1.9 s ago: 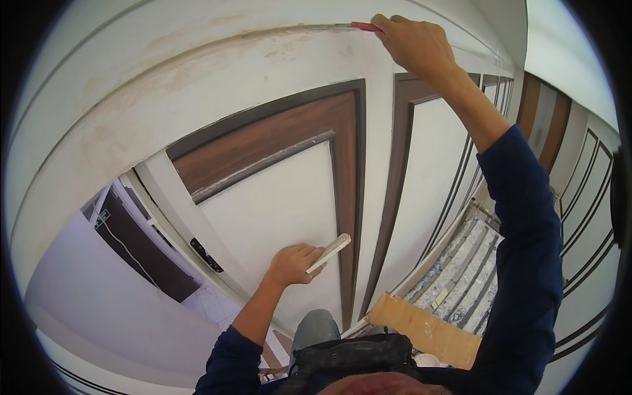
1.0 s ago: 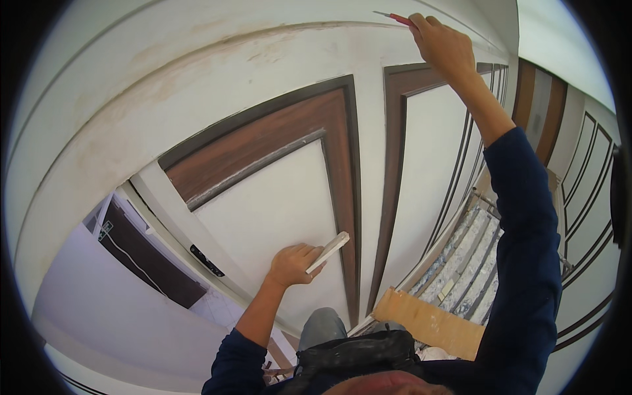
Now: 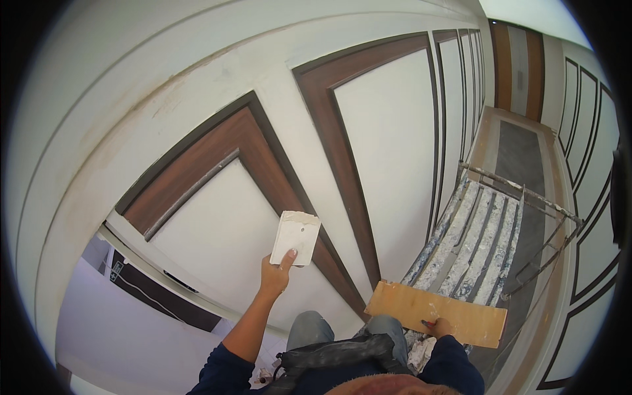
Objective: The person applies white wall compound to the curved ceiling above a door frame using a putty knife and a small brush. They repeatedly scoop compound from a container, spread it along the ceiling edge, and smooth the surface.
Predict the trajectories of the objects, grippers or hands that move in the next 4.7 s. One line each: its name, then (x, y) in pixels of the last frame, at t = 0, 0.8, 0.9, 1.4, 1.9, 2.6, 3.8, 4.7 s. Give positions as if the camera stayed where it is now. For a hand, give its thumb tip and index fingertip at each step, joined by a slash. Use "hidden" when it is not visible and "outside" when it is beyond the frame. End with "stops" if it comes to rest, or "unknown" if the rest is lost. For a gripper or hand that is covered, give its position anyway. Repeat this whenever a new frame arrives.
flat white sanding block: (295, 238) (279, 133) (272, 84) (188, 67) (248, 33) (237, 35) (336, 21) (174, 74)
left hand: (293, 251)/(294, 249) (320, 187)/(278, 156) (284, 204)/(258, 169) (253, 220)/(249, 196) (253, 222)/(252, 199) (258, 218)/(255, 197) (262, 219)/(258, 196) (263, 221)/(259, 198)
right hand: (428, 327)/(434, 326) (312, 138)/(293, 120) (303, 87)/(282, 72) (207, 60)/(202, 54) (262, 30)/(261, 22) (245, 36)/(245, 25) (345, 18)/(341, 5) (188, 66)/(189, 56)

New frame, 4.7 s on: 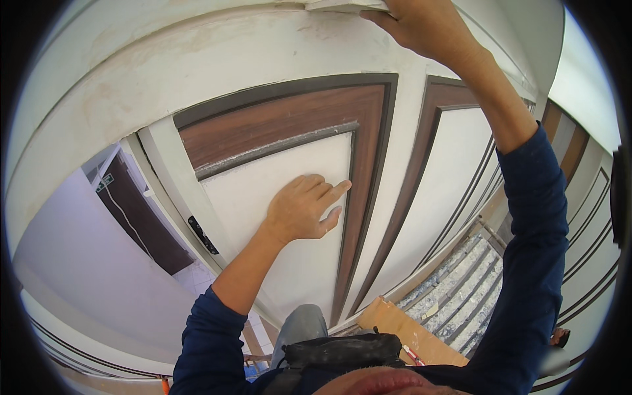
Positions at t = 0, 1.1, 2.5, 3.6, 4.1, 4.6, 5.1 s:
flat white sanding block: (346, 6) (423, 21) hidden (212, 54) (316, 9) (238, 94) (407, 243)
left hand: (336, 208)/(348, 184) (336, 209)/(347, 184) (322, 201)/(334, 188) (251, 332)/(246, 319) (252, 341)/(247, 328) (271, 322)/(271, 317) unknown
right hand: (371, 11)/(375, 2) (434, 32)/(434, 27) (320, 43)/(339, 24) (221, 77)/(231, 45) (316, 28)/(335, 17) (240, 115)/(261, 89) (411, 244)/(410, 237)

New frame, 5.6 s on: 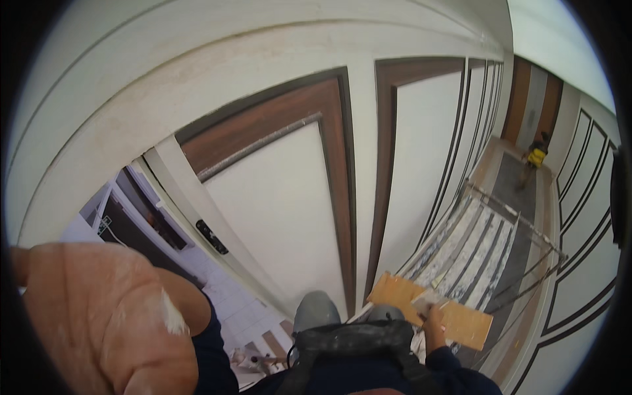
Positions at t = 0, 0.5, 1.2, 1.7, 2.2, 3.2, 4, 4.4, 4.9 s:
flat white sanding block: (429, 303) (447, 313) (439, 354) (437, 351) (433, 368) (342, 23) (354, 12) (360, 7) (337, 31)
left hand: (147, 296)/(46, 227) (282, 247)/(286, 231) (301, 291)/(306, 280) (294, 278)/(300, 265) (269, 213)/(274, 197) (287, 212)/(298, 197) stops
right hand: (431, 304)/(433, 304) (450, 320)/(449, 319) (442, 357)/(446, 353) (432, 359)/(434, 356) (438, 367)/(435, 368) (370, 30)/(359, 18) (375, 14)/(373, 4) (373, 14)/(378, 2) (362, 41)/(351, 28)

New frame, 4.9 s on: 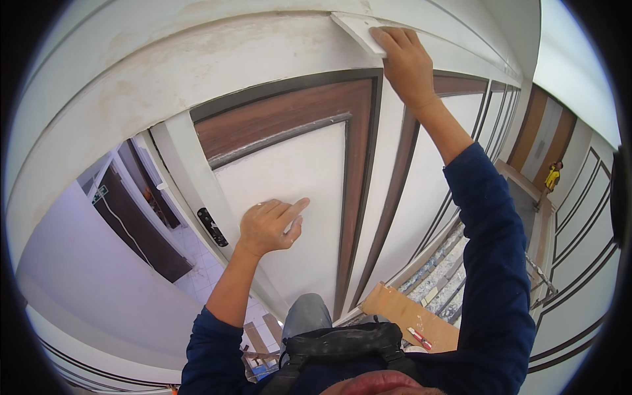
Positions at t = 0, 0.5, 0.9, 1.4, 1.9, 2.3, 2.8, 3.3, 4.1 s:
flat white sanding block: (359, 33) (402, 23) (375, 30) (370, 13) (392, 18) (377, 28) (364, 33) (362, 14) (423, 37)
right hand: (384, 46)/(375, 31) (421, 27)/(417, 17) (389, 36)/(388, 20) (389, 17)/(391, 8) (410, 24)/(409, 8) (388, 36)/(395, 28) (387, 48)/(378, 38) (380, 17)/(381, 4) (426, 40)/(434, 36)

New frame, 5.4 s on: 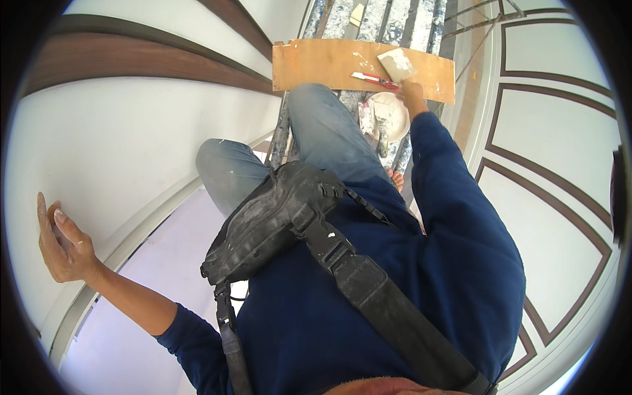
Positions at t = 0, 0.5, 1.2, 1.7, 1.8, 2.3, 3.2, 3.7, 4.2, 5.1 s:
metal putty knife: (382, 134) (395, 119) hidden hidden hidden hidden hidden hidden hidden hidden
left hand: (49, 210)/(44, 198) (48, 213)/(41, 203) (65, 196)/(46, 189) (66, 196)/(45, 189) (67, 195)/(46, 186) (70, 196)/(49, 184) (69, 196)/(47, 183) (68, 198)/(47, 187) (66, 197)/(46, 188) (68, 192)/(47, 182)
right hand: (402, 79)/(408, 79) (397, 127)/(403, 122) unknown

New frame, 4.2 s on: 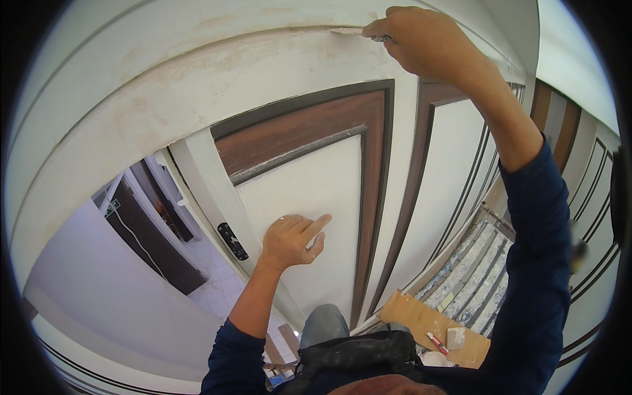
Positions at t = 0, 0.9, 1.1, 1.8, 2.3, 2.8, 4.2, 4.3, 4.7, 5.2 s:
metal putty knife: (366, 34) (269, 23) (270, 22) (402, 22) (381, 35) (380, 24) (425, 56) (425, 62) (406, 48) (404, 49)
right hand: (399, 39)/(388, 38) (305, 11)/(290, 13) (319, 3)/(296, 5) (424, 21)/(411, 16) (410, 55)/(399, 47) (401, 15)/(394, 13) (440, 72)/(434, 56) (441, 70)/(434, 58) (426, 47)/(430, 53) (427, 69)/(415, 50)

